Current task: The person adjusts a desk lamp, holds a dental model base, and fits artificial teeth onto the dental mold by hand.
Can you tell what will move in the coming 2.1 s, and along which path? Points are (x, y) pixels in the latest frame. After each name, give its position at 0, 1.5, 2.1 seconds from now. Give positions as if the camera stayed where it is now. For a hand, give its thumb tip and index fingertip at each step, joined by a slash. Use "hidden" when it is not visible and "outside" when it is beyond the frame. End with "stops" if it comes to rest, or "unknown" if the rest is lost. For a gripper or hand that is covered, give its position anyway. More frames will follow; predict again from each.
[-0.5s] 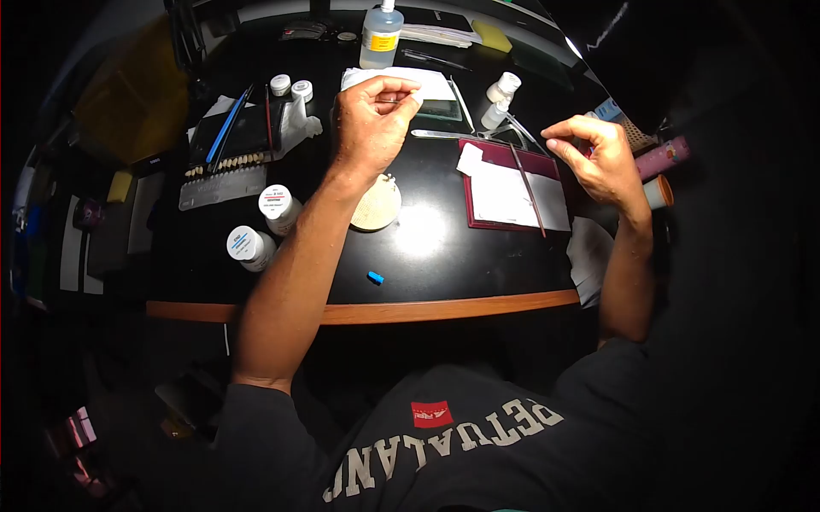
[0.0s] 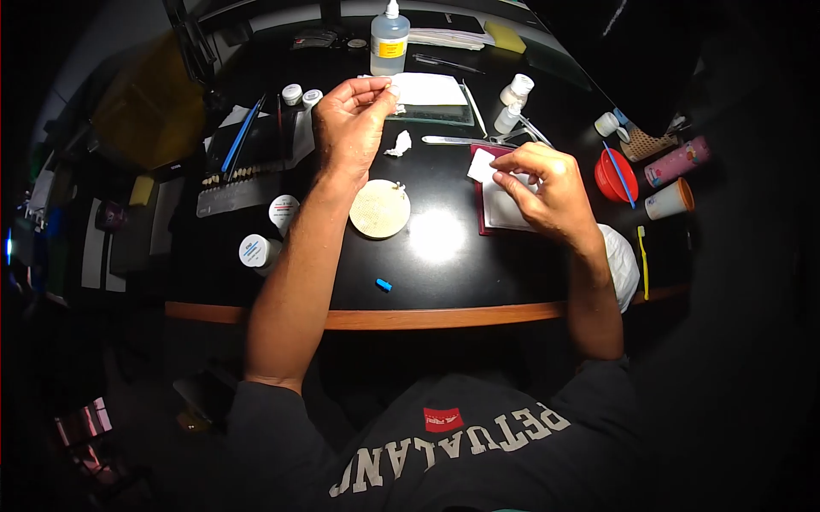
tiny artificial tooth: (392, 87) (476, 161) (479, 172)
left hand: (396, 92)/(390, 82) (473, 167)/(471, 155) (479, 187)/(485, 165)
right hand: (502, 176)/(499, 168) (503, 159)/(504, 154) (488, 171)/(493, 168)

